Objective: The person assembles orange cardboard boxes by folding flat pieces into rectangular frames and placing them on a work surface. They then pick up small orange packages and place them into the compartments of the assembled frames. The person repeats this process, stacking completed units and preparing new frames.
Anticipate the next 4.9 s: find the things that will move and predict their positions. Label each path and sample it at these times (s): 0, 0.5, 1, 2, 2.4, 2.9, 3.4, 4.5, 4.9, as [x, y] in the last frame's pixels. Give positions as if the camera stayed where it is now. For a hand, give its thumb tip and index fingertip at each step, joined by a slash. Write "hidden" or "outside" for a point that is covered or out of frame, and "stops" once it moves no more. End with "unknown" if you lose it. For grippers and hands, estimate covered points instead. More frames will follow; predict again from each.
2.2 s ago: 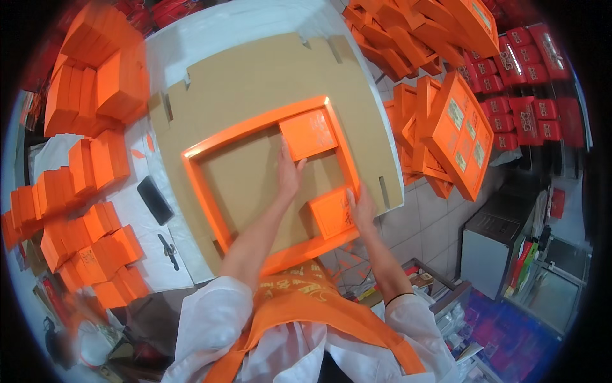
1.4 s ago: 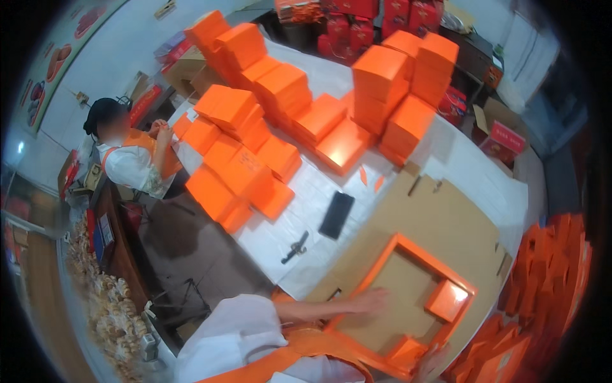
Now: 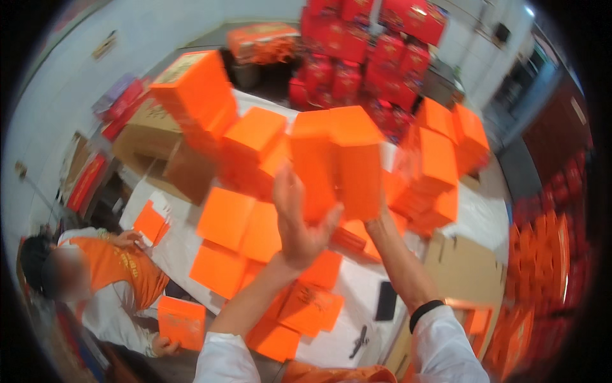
square orange box with landscape picture: [359, 168] [453, 350] [466, 360] [467, 342] [467, 341] [466, 340] [468, 341] [474, 344] [474, 344]
square orange box with landscape picture: [314, 165] [450, 336] [451, 356] [432, 359] [436, 364] [432, 362] [427, 364] [429, 364] [434, 348]
left hand: [339, 208]/[293, 168] [435, 367]/[441, 321] [456, 371]/[448, 352] [435, 373]/[430, 359] [441, 379]/[433, 365] [432, 380]/[438, 358] [464, 340]/[452, 341] [424, 367]/[417, 355] [431, 360]/[426, 359]
right hand: [367, 155]/[346, 147] [452, 338]/[444, 329] [479, 361]/[482, 355] [453, 360]/[455, 358] [464, 357]/[479, 349] [465, 356]/[475, 351] [465, 356]/[476, 350] [436, 369]/[440, 362] [441, 341]/[443, 333]

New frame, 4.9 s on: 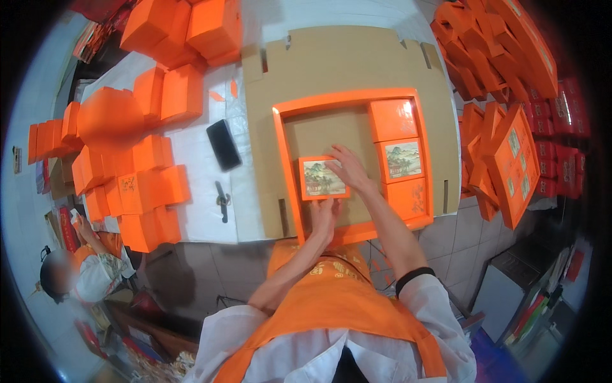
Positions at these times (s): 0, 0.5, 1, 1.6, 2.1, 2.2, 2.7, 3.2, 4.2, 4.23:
small square orange box with calligraphy: hidden [92, 163] [92, 163] [95, 165] [141, 185] [177, 182] [303, 128] stops
small square orange box with calligraphy: hidden [82, 174] [82, 174] [94, 167] [107, 192] [128, 195] [212, 219] [239, 235] [343, 225] [338, 223]
left hand: [330, 197]/[327, 196] [308, 213]/[314, 209] [123, 225]/[120, 222] [87, 175]/[86, 174] [97, 210]/[95, 195] [118, 213]/[115, 195] [196, 236]/[190, 215] [226, 256]/[215, 235] [297, 228]/[303, 210] [296, 226]/[300, 208]
right hand: [328, 165]/[329, 153] [325, 161]/[326, 143] [205, 180]/[211, 171] [99, 158]/[112, 142] [158, 190]/[167, 168] [201, 202]/[213, 173] [319, 151]/[306, 137] [327, 136]/[334, 123] [356, 212]/[357, 195] [350, 208]/[354, 192]

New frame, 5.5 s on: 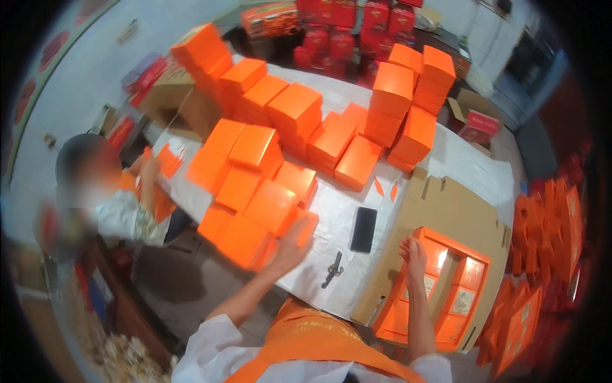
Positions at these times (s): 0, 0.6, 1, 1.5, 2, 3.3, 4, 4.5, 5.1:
long orange box with picture strip: [392, 99] [382, 99] [404, 122] [390, 279] [462, 330] [453, 281] [446, 276] [438, 268] [456, 269]
long orange box with picture strip: [394, 81] [384, 79] [383, 92] [387, 242] [437, 289] [438, 289] [432, 283] [434, 284] [453, 303]
left hand: [312, 241]/[310, 220] [363, 82]/[365, 94] [380, 132]/[377, 121] [354, 245]/[363, 241] [414, 304]/[419, 278] [425, 312]/[425, 292] [410, 302]/[410, 271] [411, 302]/[410, 270] [428, 320]/[434, 290]
right hand: [412, 242]/[407, 238] [408, 93]/[414, 101] [415, 147]/[408, 141] [401, 275]/[395, 263] [455, 327]/[448, 313] [457, 302]/[453, 299] [447, 296]/[440, 295] [436, 287]/[427, 291] [435, 308]/[438, 297]

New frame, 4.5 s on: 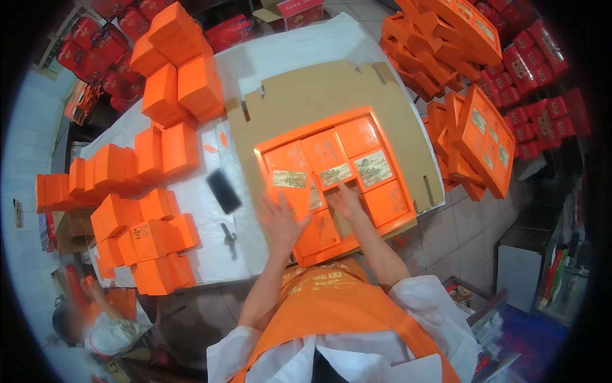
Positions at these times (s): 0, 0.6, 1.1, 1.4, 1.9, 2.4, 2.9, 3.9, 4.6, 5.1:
orange cardboard tray: [335, 184] [335, 184] [335, 184] [335, 184] [335, 184] [335, 184] [328, 181] [448, 93] [481, 8] [480, 7]
small square orange box: [357, 137] [357, 137] [357, 137] [357, 137] [357, 137] [357, 137] [352, 130] [486, 62] hidden hidden
small square orange box with calligraphy: [385, 202] [385, 202] [385, 202] [385, 202] [385, 202] [385, 202] [383, 194] [501, 138] hidden hidden
square orange box with landscape picture: [372, 169] [372, 169] [372, 169] [372, 169] [372, 169] [372, 169] [368, 162] [486, 102] [495, 11] [495, 11]
square orange box with landscape picture: [314, 196] [314, 196] [314, 196] [314, 196] [314, 196] [314, 196] [296, 195] [415, 85] outside outside
small square orange box with calligraphy: [285, 158] [285, 158] [285, 158] [285, 158] [285, 158] [285, 158] [280, 160] [413, 37] hidden hidden
small square orange box with calligraphy: [318, 233] [318, 233] [318, 233] [318, 233] [318, 233] [318, 233] [312, 230] [444, 135] hidden hidden
long orange box with picture strip: [327, 159] [324, 152] [324, 152] [324, 152] [324, 152] [324, 152] [320, 152] [447, 59] outside outside
long orange box with picture strip: [290, 191] [318, 194] [352, 209] [346, 224] [351, 203] [347, 200] [345, 203] [459, 129] [488, 9] [488, 9]
left hand: [309, 215]/[277, 191] [332, 223]/[302, 194] [328, 214]/[317, 195] [324, 201]/[318, 190] [343, 220]/[332, 210] [344, 229]/[334, 210] [297, 240]/[290, 238] [408, 142]/[384, 127] [411, 30]/[388, 25] [361, 222]/[357, 222]
right hand: [339, 178]/[342, 185] [332, 206]/[336, 190] [367, 229]/[361, 219] [373, 244]/[367, 234] [372, 219]/[373, 219] [367, 223]/[374, 208] [397, 196]/[400, 192] [505, 156]/[501, 148] [508, 98]/[502, 94] [487, 34]/[489, 21]

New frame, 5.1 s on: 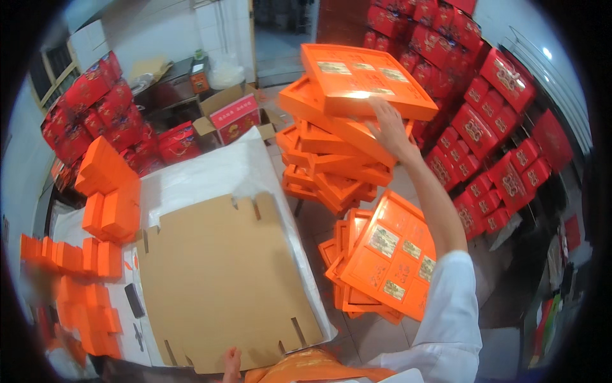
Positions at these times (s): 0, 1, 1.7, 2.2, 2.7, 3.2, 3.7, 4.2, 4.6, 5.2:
orange cardboard tray: [368, 81] [358, 89] stops
foldable brown and orange cardboard sheet: [225, 282] [225, 282] [227, 284] [236, 289] [236, 291] [236, 297] [237, 297] [241, 291] [237, 293] [240, 305]
left hand: [236, 349]/[234, 348] [195, 344]/[183, 338] [158, 323]/[155, 324] [173, 339]/[168, 329] [177, 331]/[169, 324] [199, 345]/[190, 336] [200, 373]/[203, 364] [216, 364]/[205, 356] [214, 361]/[215, 352] [219, 369]/[225, 359]
right hand: [369, 126]/[369, 102] [315, 288]/[325, 276] [314, 294]/[318, 291] [312, 309]/[316, 295] [296, 311]/[304, 298] [295, 317]/[295, 299] [322, 334]/[305, 326] [321, 333]/[311, 328] [291, 341]/[275, 338] [290, 345]/[271, 345]

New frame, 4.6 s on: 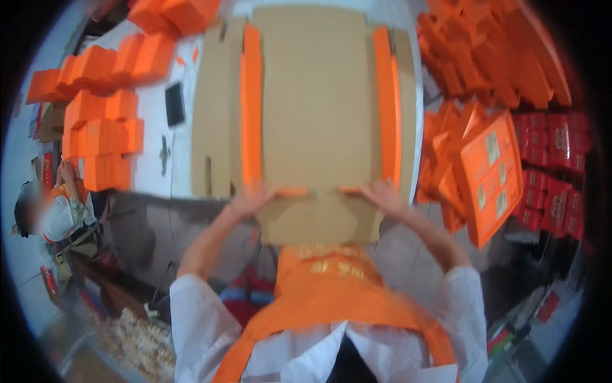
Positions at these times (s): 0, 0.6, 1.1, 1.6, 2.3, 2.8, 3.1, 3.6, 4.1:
foldable brown and orange cardboard sheet: [318, 120] [318, 134] [319, 139] [317, 145] [316, 144] [315, 134] [316, 125] [315, 120] [313, 114]
left hand: [267, 197]/[274, 185] [272, 209]/[289, 197] [274, 211]/[283, 197] [264, 219]/[277, 207] [259, 232]/[276, 213] [267, 204]/[256, 189] [269, 201]/[242, 184] [300, 212]/[300, 196] [272, 211]/[268, 196]
right hand: [375, 197]/[361, 186] [375, 201]/[358, 193] [377, 204]/[365, 196] [381, 209]/[369, 197] [379, 215]/[370, 195] [385, 198]/[374, 198] [377, 192]/[376, 181] [372, 205]/[370, 184] [376, 198]/[378, 192]

